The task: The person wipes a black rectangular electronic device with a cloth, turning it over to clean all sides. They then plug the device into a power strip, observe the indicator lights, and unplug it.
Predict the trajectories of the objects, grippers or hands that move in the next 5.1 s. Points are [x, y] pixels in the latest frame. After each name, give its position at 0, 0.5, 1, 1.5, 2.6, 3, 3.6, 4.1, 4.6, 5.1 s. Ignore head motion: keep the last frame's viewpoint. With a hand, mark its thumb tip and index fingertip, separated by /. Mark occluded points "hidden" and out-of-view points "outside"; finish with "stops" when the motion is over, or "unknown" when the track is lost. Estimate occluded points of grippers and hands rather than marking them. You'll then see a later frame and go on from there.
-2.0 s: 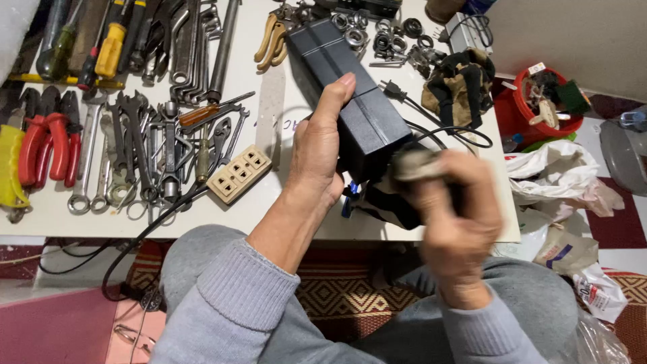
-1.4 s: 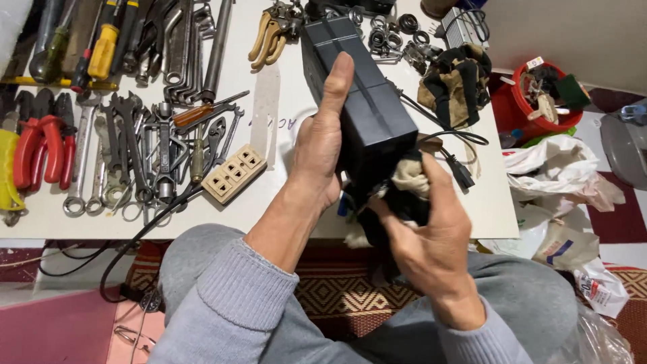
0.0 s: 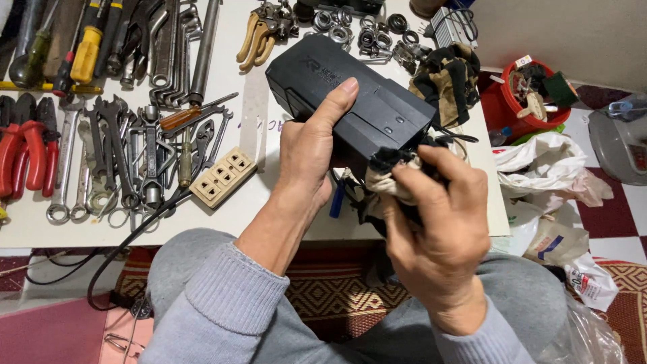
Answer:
black rectangular charger with cords: [352, 104] [352, 102] [383, 119] [392, 129] [411, 95] [404, 133] [405, 133] [405, 137] [409, 138] [413, 136]
black and beige striped cloth: [396, 184] [445, 185] [400, 214] [406, 222] [414, 181] [422, 175] [426, 169] [427, 172] [437, 171] [440, 176]
left hand: [355, 87]/[351, 85] [360, 91]/[356, 88] [326, 96]/[343, 80] [385, 112]/[389, 94] [418, 148]/[420, 112] [432, 158]/[409, 114] [431, 164]/[383, 111] [440, 179]/[385, 108] [439, 186]/[393, 110] [433, 180]/[398, 110]
right hand: [396, 192]/[402, 167] [511, 162]/[529, 164] [419, 169]/[429, 136] [435, 165]/[452, 141] [414, 116]/[466, 72] [444, 95]/[458, 82] [450, 99]/[446, 90] [452, 102]/[447, 87] [471, 111]/[452, 83] [484, 132]/[465, 84]

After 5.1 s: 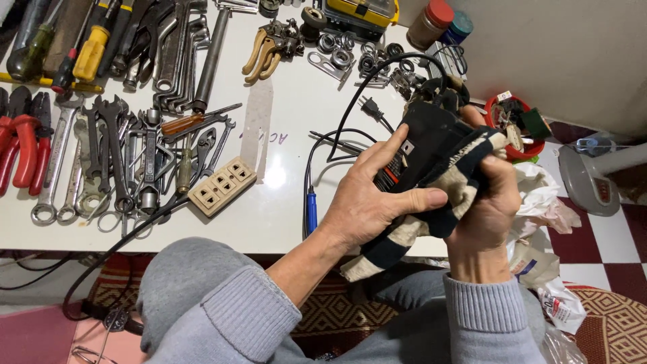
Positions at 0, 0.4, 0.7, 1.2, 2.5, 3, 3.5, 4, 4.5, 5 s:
black rectangular charger with cords: [420, 154] [420, 158] [421, 161] [421, 161] [409, 140] [388, 184] [389, 199] [394, 200] [394, 204] [393, 199]
black and beige striped cloth: [442, 192] [442, 193] [446, 194] [444, 192] [427, 200] [485, 168] [455, 174] [450, 176] [463, 171] [461, 166]
left hand: [440, 195]/[404, 129] [443, 205]/[404, 132] [445, 209]/[409, 132] [437, 190]/[411, 130] [409, 156]/[398, 130] [372, 132]/[392, 137] [373, 135]/[406, 149] [384, 144]/[405, 149] [384, 148]/[407, 160] [381, 142]/[398, 153]
right hand: [485, 155]/[467, 110] [471, 152]/[459, 118] [474, 153]/[466, 125] [481, 169]/[464, 128] [461, 161]/[494, 139] [551, 127]/[568, 118] [465, 146]/[459, 135] [457, 147]/[451, 146] [475, 148]/[473, 138] [471, 158]/[470, 148]

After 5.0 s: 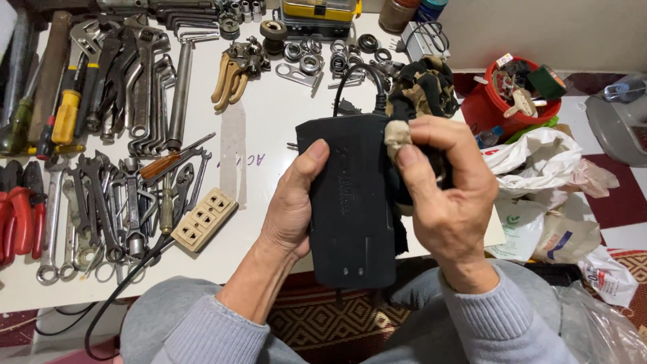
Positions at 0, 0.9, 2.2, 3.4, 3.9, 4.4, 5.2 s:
black rectangular charger with cords: [350, 200] [342, 191] [320, 177] [321, 176] [316, 177] [311, 172] [310, 169]
black and beige striped cloth: [401, 157] [374, 167] [355, 216] [356, 232] [339, 209] [338, 218] [339, 208]
left hand: [322, 145]/[350, 151] [313, 136]/[334, 138] [290, 127]/[303, 125] [291, 126]/[309, 129] [293, 130]/[301, 143] [285, 126]/[292, 134] [286, 131]/[285, 125]
right hand: [408, 147]/[408, 136] [373, 158]/[374, 140] [348, 204]/[344, 196] [352, 230]/[348, 220] [326, 215]/[318, 203] [327, 223]/[321, 210] [333, 204]/[329, 194]

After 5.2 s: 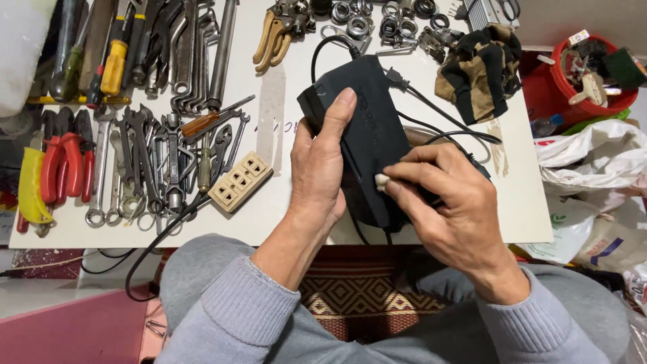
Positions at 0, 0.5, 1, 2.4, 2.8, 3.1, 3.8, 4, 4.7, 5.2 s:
black rectangular charger with cords: [366, 142] [366, 144] [365, 142] [363, 145] [364, 137] [373, 140] [350, 128] [370, 132] [398, 156] [399, 155]
black and beige striped cloth: [394, 187] [383, 193] [382, 199] [424, 159] [440, 232] [436, 215] [449, 193] [521, 146] [421, 142] [505, 112]
left hand: [349, 97]/[343, 92] [368, 109]/[350, 106] [369, 109]/[351, 108] [346, 98]/[350, 92] [312, 86]/[351, 81] [344, 96]/[322, 108] [319, 90]/[365, 95] [328, 89]/[380, 97] [360, 105]/[422, 119] [352, 104]/[405, 118]
right hand: [388, 182]/[385, 171] [374, 186]/[376, 184] [372, 190]/[373, 189] [421, 140]/[427, 129] [446, 197]/[408, 153] [409, 198]/[416, 151] [481, 125]/[464, 136] outside/[571, 86] [410, 154]/[426, 116] [543, 91]/[544, 72]

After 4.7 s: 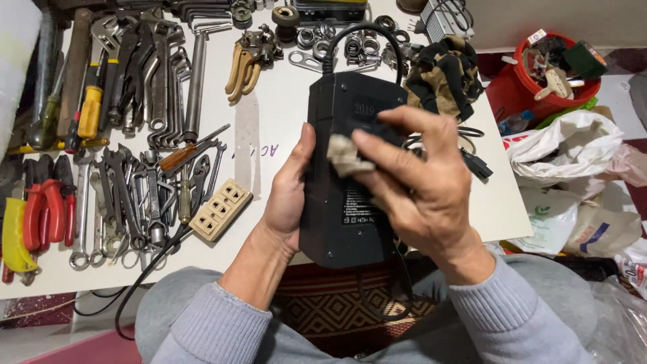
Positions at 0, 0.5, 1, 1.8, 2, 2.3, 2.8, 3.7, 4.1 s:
black rectangular charger with cords: [352, 170] [353, 169] [353, 174] [353, 177] [359, 187] [345, 162] [342, 171] [322, 160] [316, 154]
black and beige striped cloth: [364, 157] [441, 120] [361, 143] [363, 127] [411, 93] [346, 193] [360, 139] [330, 167] [335, 217]
left hand: [309, 127]/[371, 133] [302, 126]/[355, 134] [309, 129]/[368, 133] [316, 132]/[376, 132] [327, 140]/[376, 148] [304, 125]/[362, 141] [309, 130]/[358, 121] [299, 134]/[306, 118] [291, 132]/[279, 140]
right hand: [358, 168]/[363, 133] [467, 99]/[470, 81] [363, 158]/[376, 132] [365, 139]/[379, 115] [408, 86]/[422, 65] [354, 211]/[361, 177] [360, 152]/[371, 127] [327, 168]/[328, 155] [335, 231]/[333, 216]

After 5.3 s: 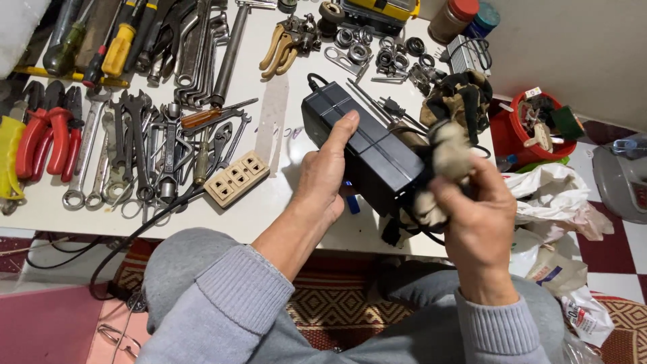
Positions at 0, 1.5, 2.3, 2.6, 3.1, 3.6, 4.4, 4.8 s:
black rectangular charger with cords: [364, 148] [358, 137] [353, 131] [363, 135] [365, 146] [395, 157] [434, 172] [443, 187]
black and beige striped cloth: [440, 177] [470, 181] [443, 191] [425, 207] [427, 216] [464, 175] [498, 195] [492, 159]
left hand: [357, 115]/[344, 142] [348, 107]/[343, 105] [344, 105]/[344, 103] [346, 105]/[357, 101] [353, 114]/[376, 122] [384, 129]/[415, 145] [442, 213]/[418, 124] [434, 237]/[430, 143]
right hand: [434, 182]/[448, 173] [493, 185]/[509, 156] [459, 182]/[471, 171] [424, 210]/[426, 178] [426, 213]/[420, 199] [452, 187]/[461, 189] [516, 159]/[509, 134] [480, 151]/[473, 129]

